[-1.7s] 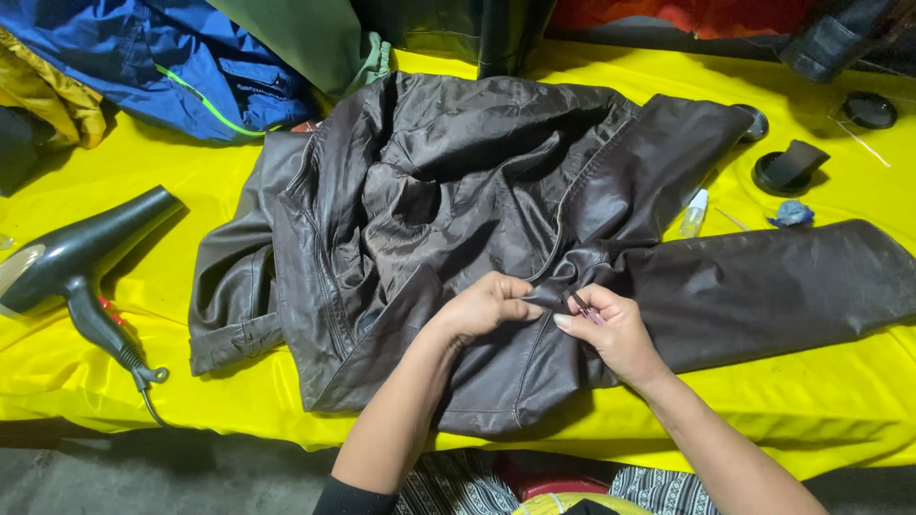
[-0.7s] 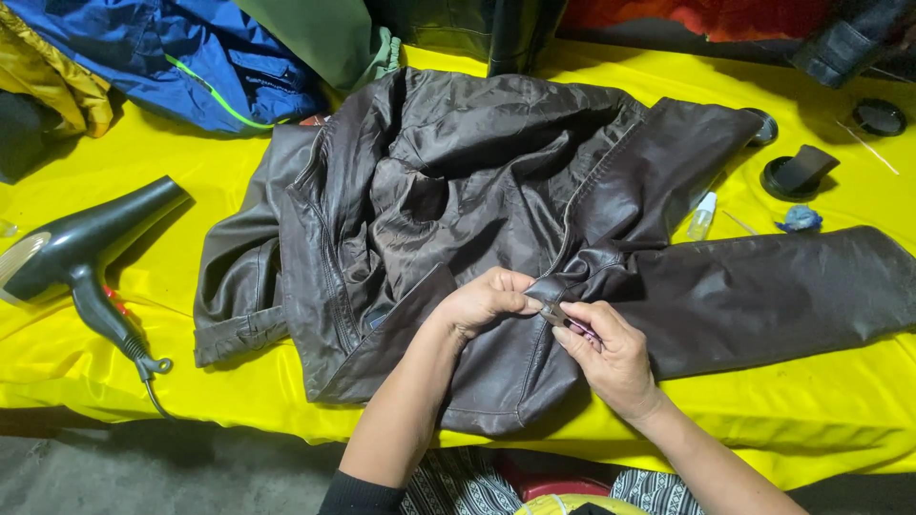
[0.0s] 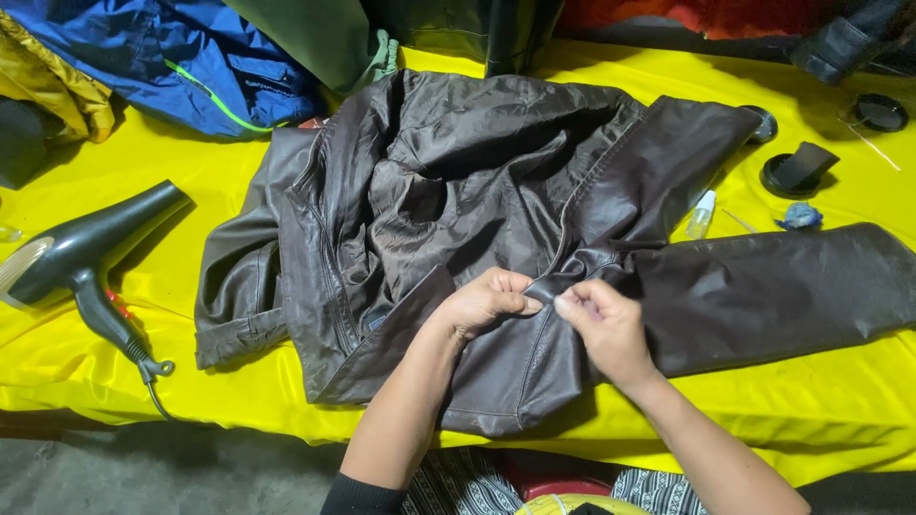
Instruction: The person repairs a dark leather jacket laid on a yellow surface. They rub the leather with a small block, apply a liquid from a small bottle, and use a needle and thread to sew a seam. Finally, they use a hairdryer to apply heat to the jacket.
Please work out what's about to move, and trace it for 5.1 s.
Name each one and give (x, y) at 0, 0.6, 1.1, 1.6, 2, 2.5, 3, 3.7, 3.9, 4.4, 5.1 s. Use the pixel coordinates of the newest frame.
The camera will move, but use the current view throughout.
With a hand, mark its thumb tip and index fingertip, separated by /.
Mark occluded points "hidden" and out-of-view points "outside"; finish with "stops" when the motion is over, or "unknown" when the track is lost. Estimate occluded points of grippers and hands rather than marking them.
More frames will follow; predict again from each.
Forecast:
pink utility knife: (590, 309) (598, 330) (588, 315) (564, 346) (562, 333) hidden hidden (575, 327) (576, 336) (553, 335) (559, 331)
left hand: (542, 305)/(547, 304) (544, 306)/(544, 306) (529, 332)/(526, 331) (519, 314)/(523, 313) (524, 314)/(526, 314) (524, 315)/(527, 315) (524, 314)/(529, 312) (521, 338)/(528, 300) (513, 324)/(515, 272) stops
right hand: (557, 301)/(566, 300) (557, 332)/(571, 305) (556, 325)/(563, 301) (543, 351)/(537, 314) (538, 338)/(539, 309) (548, 327)/(543, 307) (551, 307)/(553, 311) (543, 335)/(549, 318) (543, 337)/(545, 325) (533, 342)/(529, 317) (525, 338)/(530, 322)

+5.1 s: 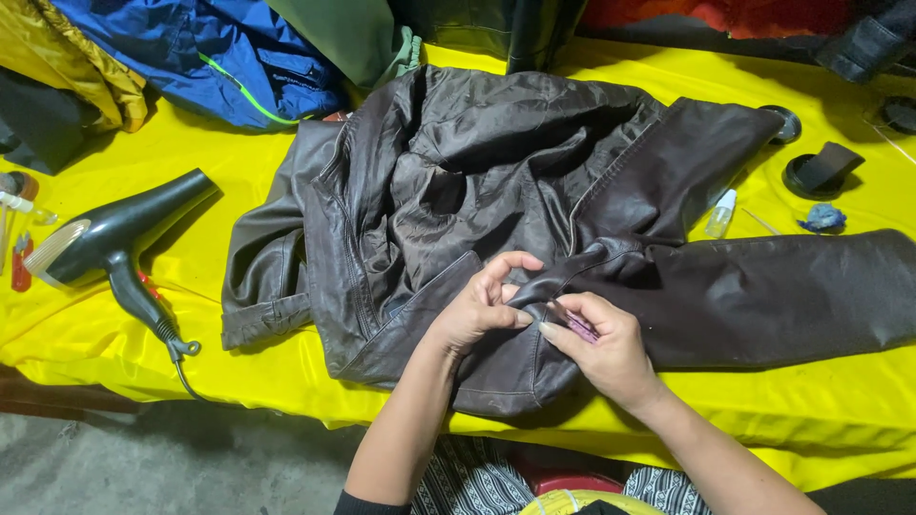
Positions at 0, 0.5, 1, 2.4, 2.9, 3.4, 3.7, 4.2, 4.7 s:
dark brown leather jacket: (515, 243) (516, 244) (516, 246) (531, 247) (529, 252) (532, 251) (535, 255) (531, 258) (528, 263)
pink utility knife: (577, 325) (573, 339) (580, 325) (650, 281) (775, 210) (783, 197) stops
left hand: (532, 321)/(538, 265) (531, 313)/(536, 267) (529, 326)/(536, 265) (539, 357)/(555, 283) (533, 396)/(533, 308) (557, 345)/(538, 287) (548, 373)/(531, 278) (667, 240)/(621, 215) (549, 190)/(551, 189)
right hand: (543, 330)/(549, 314) (541, 342)/(556, 336) (546, 324)/(549, 324) (624, 297)/(612, 285) (757, 218)/(759, 217) (802, 257)/(847, 226) (835, 287)/(877, 261) (876, 245)/(906, 220) (853, 255)/(867, 246)

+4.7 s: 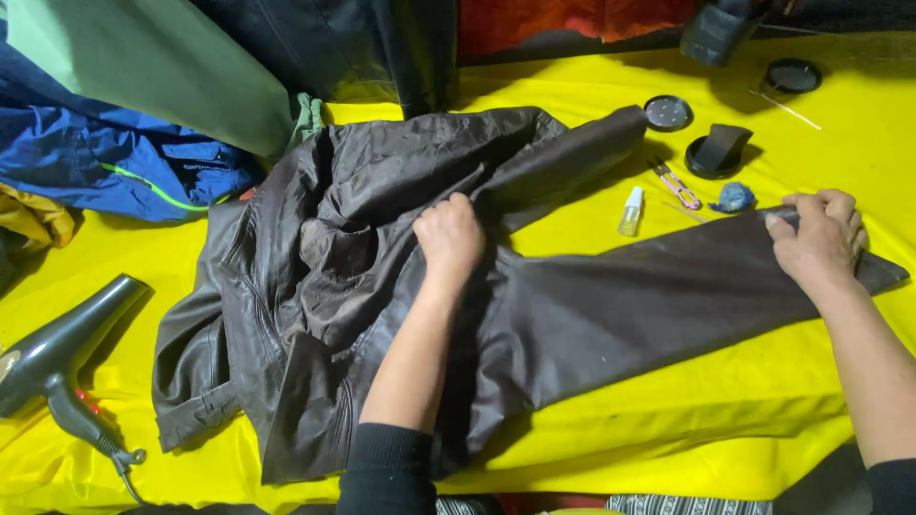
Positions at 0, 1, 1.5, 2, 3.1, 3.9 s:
dark brown leather jacket: (465, 290) (457, 295) (451, 288) stops
small clear spray bottle with white top: (631, 212) (631, 212) (631, 212) (635, 196) (679, 261) (619, 266)
left hand: (462, 219)/(463, 218) (578, 353)/(583, 292) (577, 363)/(568, 279) (575, 364)/(572, 283) (560, 358)/(561, 274) (556, 361)/(545, 257)
right hand: (771, 219)/(783, 207) (623, 329)/(623, 282) (657, 217)/(662, 203) (634, 201)/(633, 191) (673, 274)/(655, 243) (609, 264)/(591, 250)

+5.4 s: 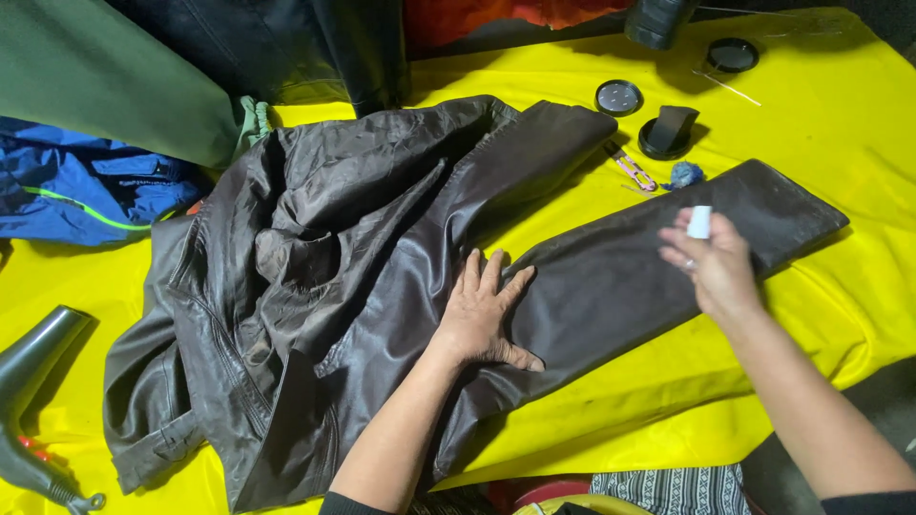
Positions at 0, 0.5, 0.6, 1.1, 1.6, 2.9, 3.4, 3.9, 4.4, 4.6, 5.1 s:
small clear spray bottle with white top: (697, 236) (630, 224) (573, 244) (594, 282) (595, 240) (606, 335) (679, 290) (669, 274) (632, 251) (592, 250) (589, 233)
left hand: (536, 375)/(529, 269) (535, 380)/(533, 275) (535, 378)/(531, 274) (530, 372)/(522, 265) (519, 365)/(515, 260) (518, 377)/(530, 282) stops
right hand: (661, 240)/(668, 221) (602, 234)/(609, 210) (558, 252)/(556, 230) (587, 283)/(568, 250) (579, 249)/(581, 222) (601, 354)/(578, 315) (648, 307)/(652, 277) (652, 289)/(656, 243) (614, 267)/(608, 230) (585, 254)/(579, 224) (580, 243)/(586, 206)

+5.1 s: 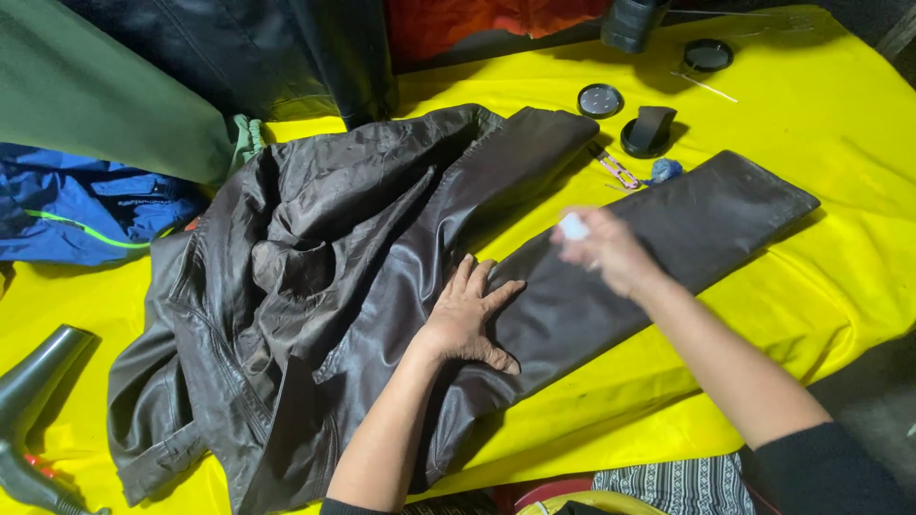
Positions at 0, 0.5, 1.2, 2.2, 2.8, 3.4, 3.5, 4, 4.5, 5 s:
small clear spray bottle with white top: (577, 233) (542, 328) (572, 313) (659, 197) (652, 265) (612, 232) (628, 195) (592, 162) (588, 174) (588, 174)
black and gold hair dryer: (26, 393) (26, 393) (26, 393) (26, 393) (26, 393) (26, 393) (26, 393) outside outside outside
left hand: (512, 382)/(518, 283) (501, 351)/(510, 271) (500, 367)/(509, 274) (506, 377)/(512, 276) (524, 401)/(498, 314) (479, 434)/(471, 360) (379, 420)/(376, 373) (25, 466)/(17, 499) (32, 465)/(10, 499) outside
right hand: (569, 243)/(573, 207) (540, 334)/(525, 298) (567, 317)/(547, 288) (632, 198)/(649, 179) (638, 278)/(629, 245) (598, 258)/(594, 219) (610, 207)/(611, 173) (581, 174)/(595, 145) (614, 286)/(614, 249) (616, 285)/(616, 257)

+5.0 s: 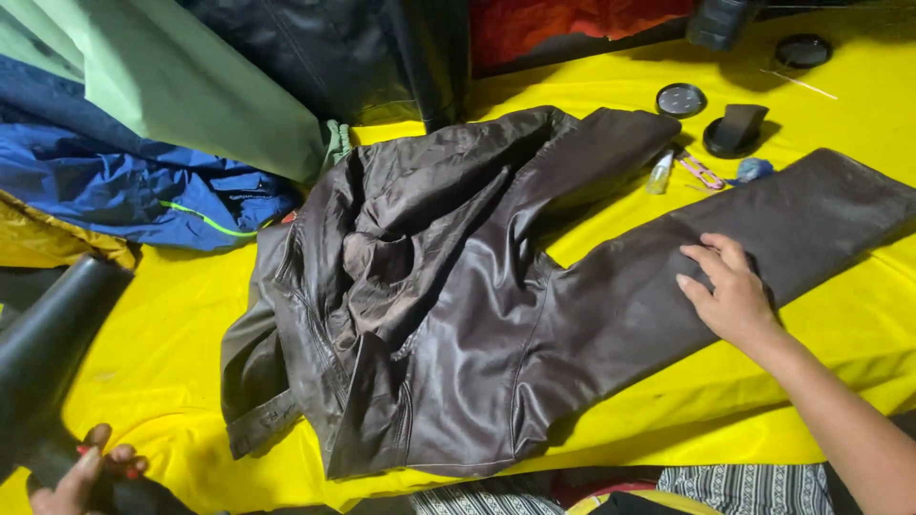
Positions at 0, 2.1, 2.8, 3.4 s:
black and gold hair dryer: (40, 379) (539, 351) (544, 364) (512, 342)
left hand: (101, 447)/(106, 439) (528, 436)/(500, 379) (520, 456)/(482, 386) (515, 423)/(513, 389)
right hand: (686, 281)/(686, 253) (675, 291)/(659, 275) (729, 254)/(741, 222) (657, 252)/(653, 218)

